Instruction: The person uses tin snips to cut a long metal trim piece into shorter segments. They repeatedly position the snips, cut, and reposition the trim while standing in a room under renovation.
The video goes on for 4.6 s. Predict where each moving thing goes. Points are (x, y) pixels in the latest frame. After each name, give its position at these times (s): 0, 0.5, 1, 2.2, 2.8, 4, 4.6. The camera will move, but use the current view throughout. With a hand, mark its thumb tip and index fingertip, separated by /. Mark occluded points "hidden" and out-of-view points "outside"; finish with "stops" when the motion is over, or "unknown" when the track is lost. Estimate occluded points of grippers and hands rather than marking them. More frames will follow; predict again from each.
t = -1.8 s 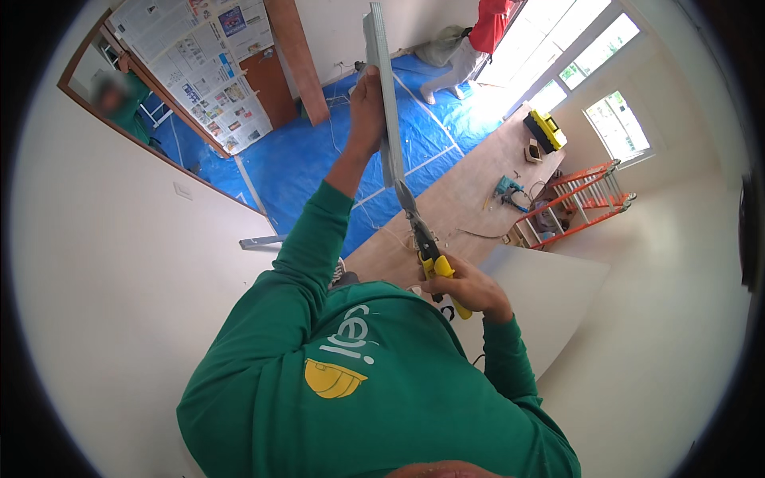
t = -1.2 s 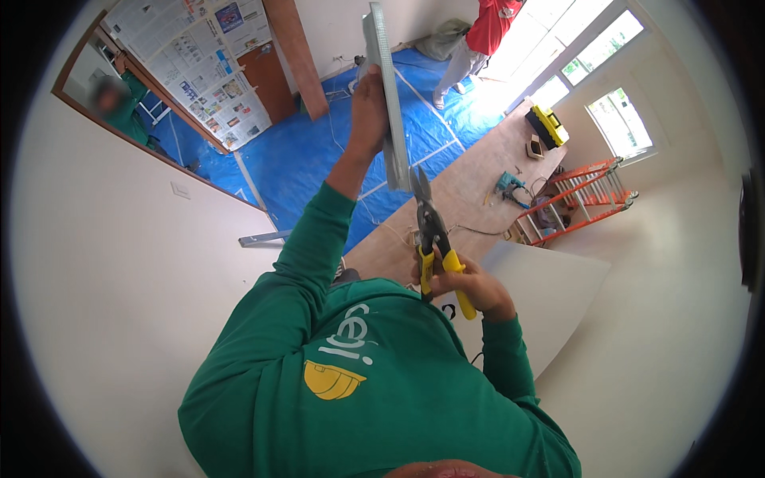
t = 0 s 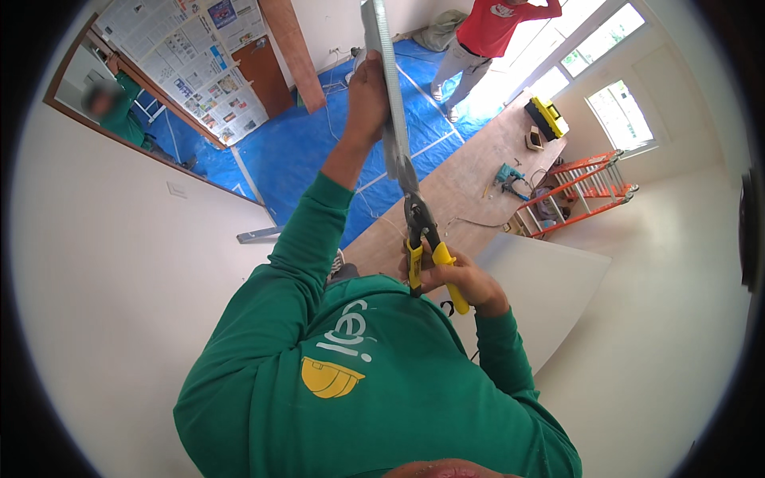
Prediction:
gray metal trim channel: (390, 84) (404, 84) (421, 107) (401, 102) (412, 102) (442, 110) (435, 132)
yellow-handled tin snips: (423, 233) (415, 238) (417, 249) (436, 253) (428, 245) (433, 248) (441, 262)
left hand: (371, 51)/(393, 75) (386, 56)/(406, 80) (411, 72)/(426, 101) (389, 71)/(403, 94) (398, 72)/(414, 100) (432, 81)/(449, 108) (426, 102)/(438, 130)
right hand: (426, 277)/(405, 250) (406, 269)/(397, 252) (399, 281)/(391, 264) (438, 301)/(414, 278) (427, 284)/(404, 265) (412, 287)/(410, 282) (436, 295)/(423, 294)

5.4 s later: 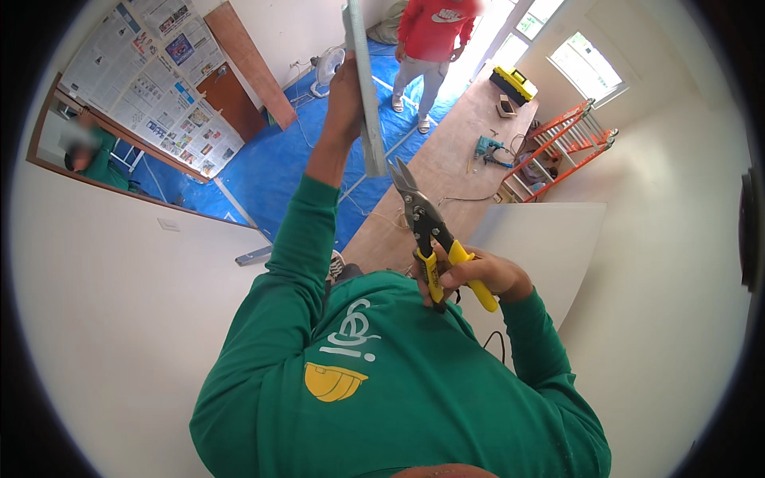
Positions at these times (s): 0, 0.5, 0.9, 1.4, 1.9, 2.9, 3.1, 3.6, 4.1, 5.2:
gray metal trim channel: (366, 81) (386, 74) (376, 83) (388, 74) (377, 92) (252, 81) (255, 77) (258, 67) (297, 63) (311, 66)
yellow-handled tin snips: (432, 232) (423, 224) (419, 222) (414, 211) (430, 216) (374, 191) (374, 189) (372, 177) (363, 208) (398, 187)
left hand: (349, 53)/(369, 65) (371, 45)/(387, 70) (357, 58)/(377, 84) (376, 45)/(393, 72) (355, 65)/(368, 82) (224, 94)/(251, 79) (236, 89)/(260, 79) (239, 82)/(269, 68) (291, 74)/(314, 67) (283, 41)/(313, 52)
right hand: (443, 279)/(417, 269) (424, 270)/(408, 255) (414, 264)/(405, 248) (400, 257)/(405, 250) (429, 251)/(424, 239) (366, 233)/(362, 222) (366, 234)/(363, 221) (359, 206)/(358, 203) (349, 237)/(351, 241) (400, 229)/(393, 222)

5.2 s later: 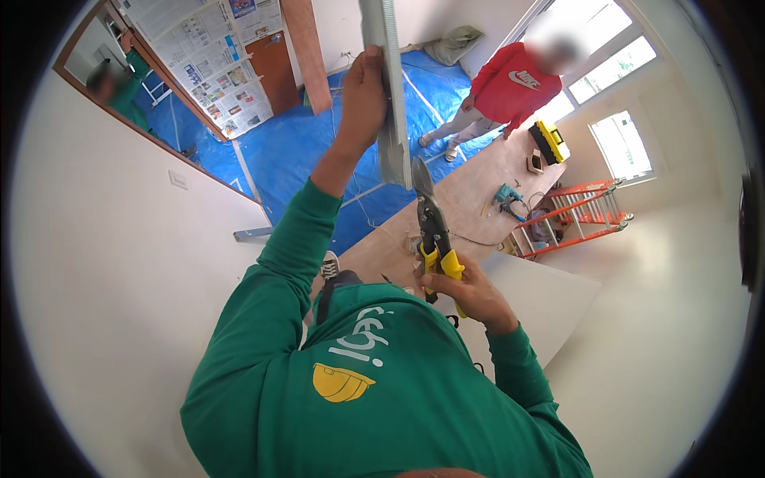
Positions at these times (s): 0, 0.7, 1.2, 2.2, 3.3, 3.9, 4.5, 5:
gray metal trim channel: (390, 81) (414, 91) (421, 106) (393, 102) (413, 131) (389, 121) (416, 138) (425, 131)
yellow-handled tin snips: (435, 234) (430, 228) (422, 241) (427, 264) (416, 257) (434, 261) (426, 251) (422, 253)
left hand: (371, 44)/(395, 66) (397, 58)/(412, 85) (412, 74)/(423, 104) (384, 72)/(395, 93) (404, 101)/(415, 124) (375, 89)/(390, 113) (406, 104)/(419, 125) (417, 100)/(428, 120)
right hand: (425, 277)/(418, 265) (424, 272)/(415, 261) (402, 282)/(405, 271) (430, 311)/(419, 290) (397, 297)/(399, 282) (433, 311)/(417, 289) (419, 293)/(408, 271) (403, 297)/(403, 281)

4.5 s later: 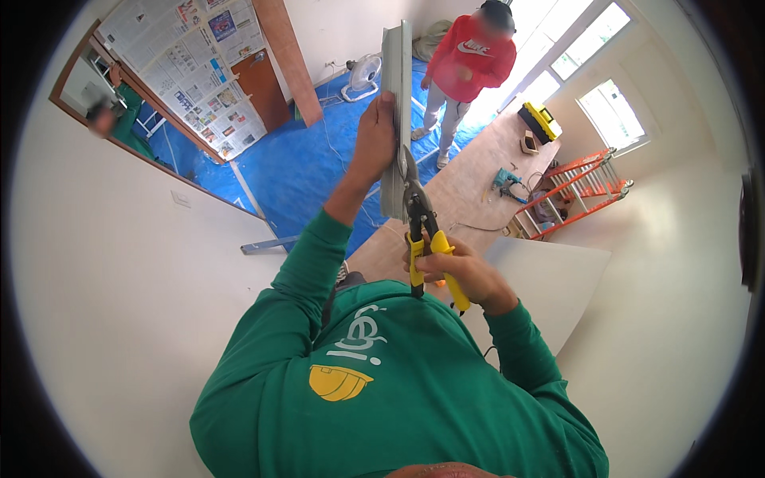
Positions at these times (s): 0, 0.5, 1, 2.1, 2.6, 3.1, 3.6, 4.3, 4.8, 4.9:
gray metal trim channel: (398, 119) (406, 111) (374, 114) (413, 123) (408, 119) (383, 111) (398, 110) (414, 111) (374, 91) (364, 87)
yellow-handled tin snips: (423, 223) (420, 227) (433, 233) (420, 227) (424, 230) (438, 228) (429, 208) (421, 245) (441, 222) (439, 224)
left hand: (384, 88)/(400, 108) (392, 83)/(407, 102) (364, 89)/(382, 105) (401, 98)/(414, 119) (395, 96)/(407, 117) (367, 85)/(384, 107) (382, 88)/(400, 106) (400, 98)/(412, 123) (364, 81)/(371, 90) (366, 84)/(371, 85)
right hand: (421, 264)/(408, 247) (407, 272)/(405, 257) (442, 277)/(416, 258) (416, 262)/(401, 244) (408, 267)/(410, 259) (435, 275)/(418, 258) (425, 246)/(413, 235) (418, 297)/(416, 288) (433, 267)/(421, 252) (429, 270)/(421, 251)

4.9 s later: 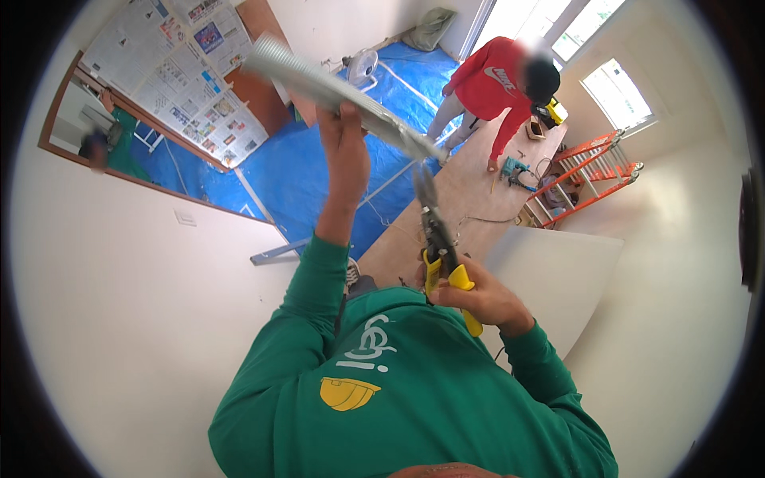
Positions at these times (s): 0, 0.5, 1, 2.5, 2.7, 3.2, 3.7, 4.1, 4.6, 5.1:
gray metal trim channel: (350, 102) (351, 132) (379, 157) (346, 115) (391, 128) (421, 172) (426, 181) (409, 205) (390, 197) (398, 167)
yellow-handled tin snips: (441, 244) (422, 213) (431, 217) (476, 203) (465, 161) (445, 178) (407, 205) (426, 203) (424, 216) (447, 225)
left hand: (351, 99)/(358, 98) (374, 124)/(366, 120) (385, 146)/(380, 137) (342, 108)/(350, 108) (394, 117)/(393, 116) (424, 152)/(426, 144) (429, 169)/(425, 158) (427, 171)/(430, 179) (408, 178)/(414, 185) (411, 123)/(412, 123)
right hand: (432, 294)/(423, 271) (411, 264)/(407, 241) (414, 248)/(413, 237) (448, 237)/(458, 228) (442, 185)/(468, 168) (432, 221)/(438, 209) (413, 238)/(427, 224) (418, 244)/(426, 228) (417, 247)/(429, 231) (428, 267)/(435, 245)

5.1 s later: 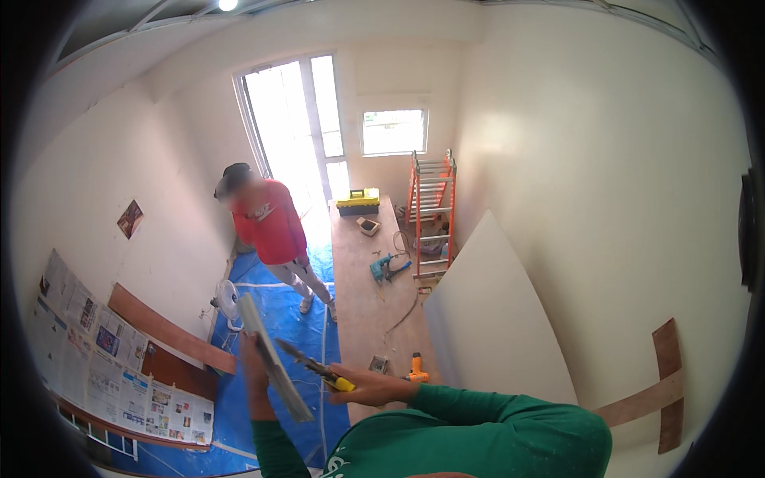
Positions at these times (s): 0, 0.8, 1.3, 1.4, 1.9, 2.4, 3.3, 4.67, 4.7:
gray metal trim channel: (270, 361) (239, 318) (268, 320) (269, 321) (273, 323) (278, 331) (265, 333) (279, 332) (278, 337)
yellow-handled tin snips: (318, 368) (363, 352) (338, 369) (335, 369) (330, 367) (342, 372) (337, 383) stops
left hand: (248, 329)/(254, 328) (215, 282)/(221, 276) (228, 279)/(245, 278) (230, 281)/(248, 283) (233, 284)/(253, 287) (239, 295)/(261, 301) (225, 295)/(244, 301) (251, 302)/(266, 311) (253, 304)/(267, 312)
right hand: (333, 401)/(329, 385) (377, 389)/(373, 372) (355, 399)/(349, 382) (352, 398)/(347, 384) (344, 392)/(350, 394) (353, 402)/(361, 401) (362, 407)/(358, 403) (351, 409)/(356, 404) (354, 409)/(360, 405)

